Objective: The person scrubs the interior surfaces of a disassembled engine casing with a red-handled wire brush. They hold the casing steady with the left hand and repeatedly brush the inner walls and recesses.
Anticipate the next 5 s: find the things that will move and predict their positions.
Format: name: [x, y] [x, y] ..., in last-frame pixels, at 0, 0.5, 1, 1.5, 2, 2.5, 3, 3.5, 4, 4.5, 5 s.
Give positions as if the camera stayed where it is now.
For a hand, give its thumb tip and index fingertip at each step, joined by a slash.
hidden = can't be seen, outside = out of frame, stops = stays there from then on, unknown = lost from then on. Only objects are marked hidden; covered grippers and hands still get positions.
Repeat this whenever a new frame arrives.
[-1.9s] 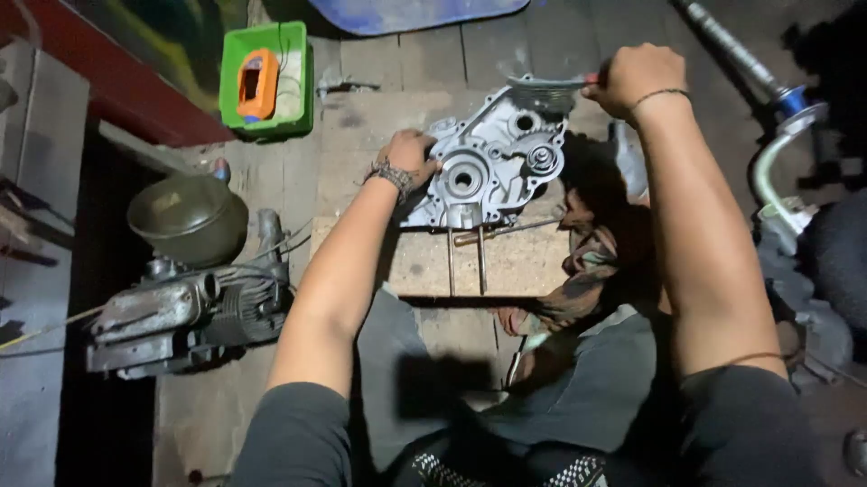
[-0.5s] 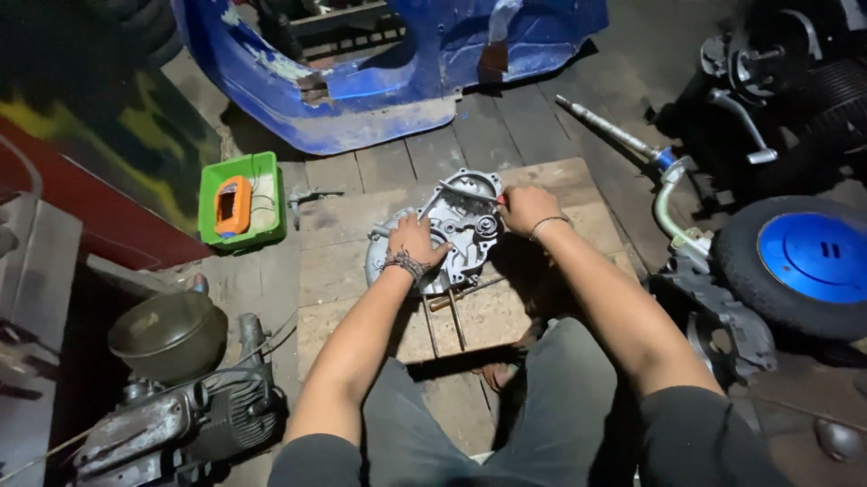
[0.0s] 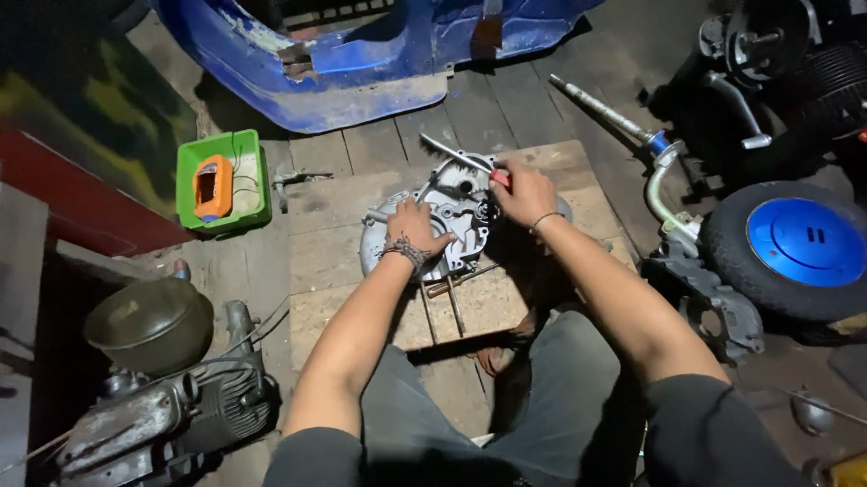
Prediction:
red-handled wire brush: [469, 161] [430, 111] [465, 167] [483, 197] [468, 190] [485, 186] [477, 194] [467, 186] [476, 188] stops
left hand: [453, 235]/[426, 210] [457, 234]/[432, 208] [447, 235]/[420, 208] [445, 226]/[413, 204] [437, 234]/[416, 205] [442, 242]/[420, 215] [444, 243]/[416, 217] [445, 244]/[417, 216] [444, 252]/[416, 214] stops
right hand: [492, 185]/[497, 168] [438, 141]/[453, 145] [485, 190]/[493, 184] [507, 213]/[512, 207] [489, 206]/[497, 201] [505, 204]/[514, 198] [500, 210]/[507, 205] [490, 202]/[497, 195] [500, 202]/[508, 195] stops

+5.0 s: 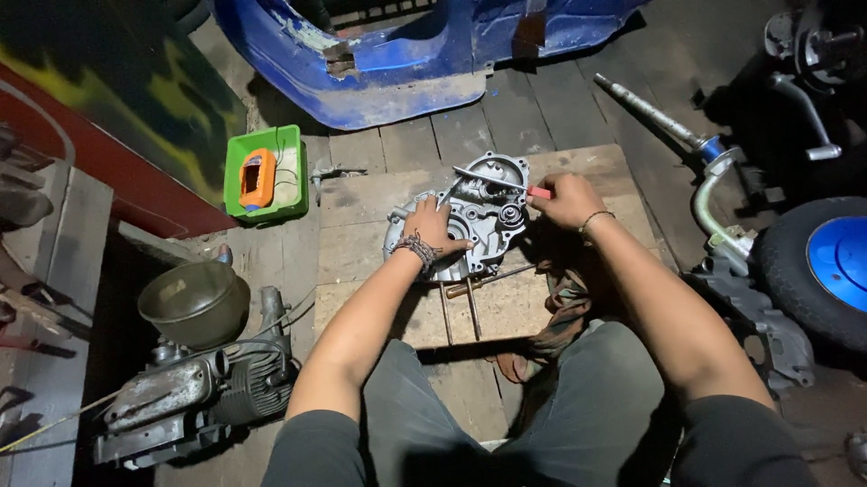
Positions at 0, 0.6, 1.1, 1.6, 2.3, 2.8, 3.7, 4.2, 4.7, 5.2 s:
left hand: [469, 246]/[447, 209] [472, 246]/[447, 209] [474, 246]/[448, 209] [473, 244]/[447, 209] [474, 245]/[448, 209] [474, 245]/[448, 209] [474, 245]/[461, 213] stops

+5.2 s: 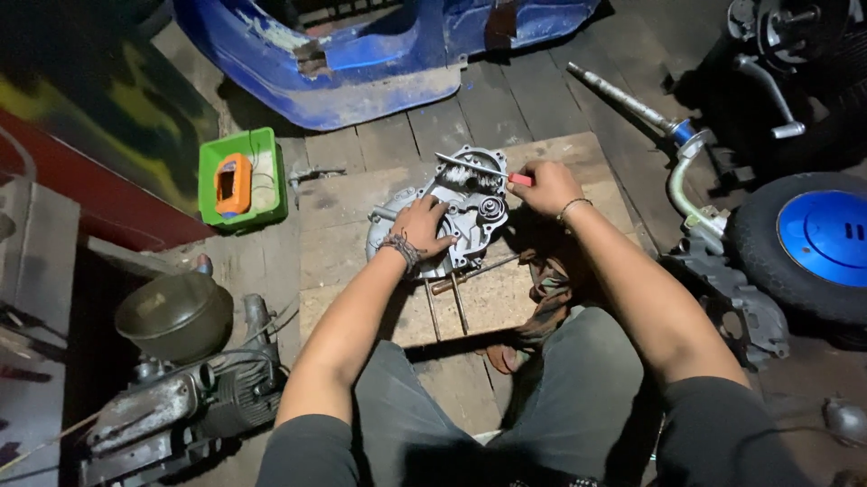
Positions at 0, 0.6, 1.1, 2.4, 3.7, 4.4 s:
right hand: [512, 188]/[519, 181] [495, 186]/[505, 175] [499, 181]/[508, 170] [505, 189]/[513, 179] [515, 198]/[524, 196] [511, 210]/[526, 209]

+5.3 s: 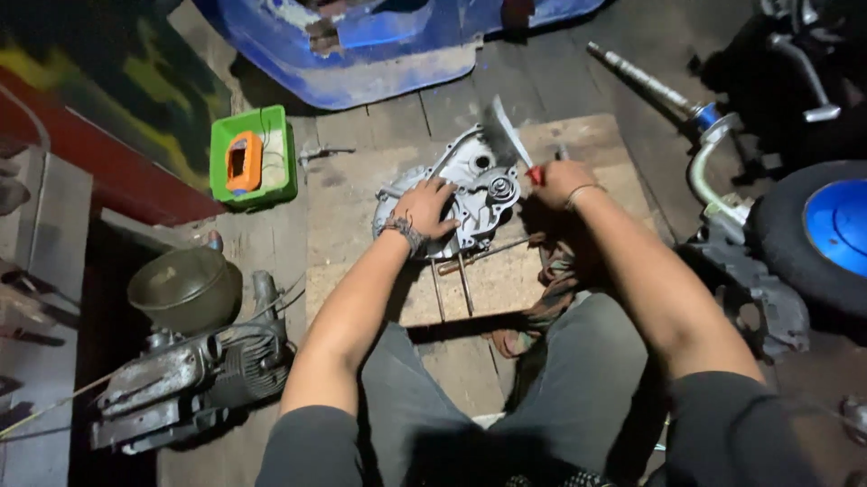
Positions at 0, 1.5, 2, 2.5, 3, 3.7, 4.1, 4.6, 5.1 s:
red-handled wire brush: [520, 147] [519, 118] [516, 120] [501, 141] [513, 149] [507, 150] [516, 142] [511, 122] [496, 137]
left hand: [458, 223]/[455, 187] [457, 216]/[451, 196] [457, 209]/[449, 197] [453, 202]/[445, 195] stops
right hand: [532, 190]/[543, 185] [551, 146]/[552, 144] [550, 146]/[552, 145] [545, 155]/[548, 159] [550, 163]/[552, 169] [548, 163]/[550, 168] [549, 154]/[550, 154] [543, 151]/[544, 149] [535, 151]/[535, 149]

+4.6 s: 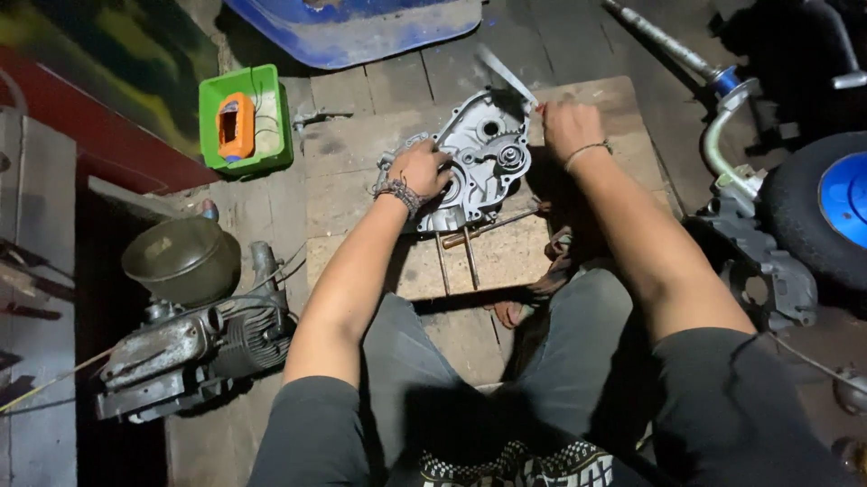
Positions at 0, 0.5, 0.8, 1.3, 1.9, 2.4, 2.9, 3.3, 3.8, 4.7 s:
red-handled wire brush: [519, 87] [503, 103] [506, 88] [504, 113] [516, 85] [515, 112] [523, 84] [516, 93] [526, 99] [518, 80]
right hand: [553, 120]/[554, 117] [544, 120]/[544, 117] [540, 112]/[545, 118] [549, 126]/[553, 132] [552, 116]/[555, 117] [550, 128]/[554, 128] [558, 118]/[560, 116] [552, 116]/[556, 116] [566, 124]/[570, 130] [554, 114]/[555, 112]

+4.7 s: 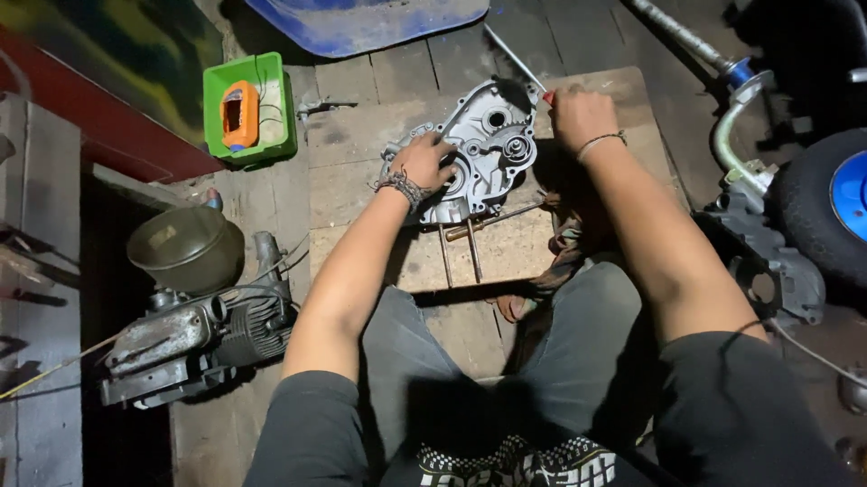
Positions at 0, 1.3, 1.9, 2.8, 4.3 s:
red-handled wire brush: [526, 70] [543, 85] [506, 67] [550, 77] [519, 110]
left hand: [455, 168]/[455, 151] [459, 168]/[456, 148] [507, 128]/[512, 125] [528, 146]/[538, 138] [453, 171]/[449, 138]
right hand: [561, 105]/[562, 104] [541, 122]/[538, 108] [504, 89]/[507, 102] [570, 47]/[560, 71] [539, 131]/[549, 122]

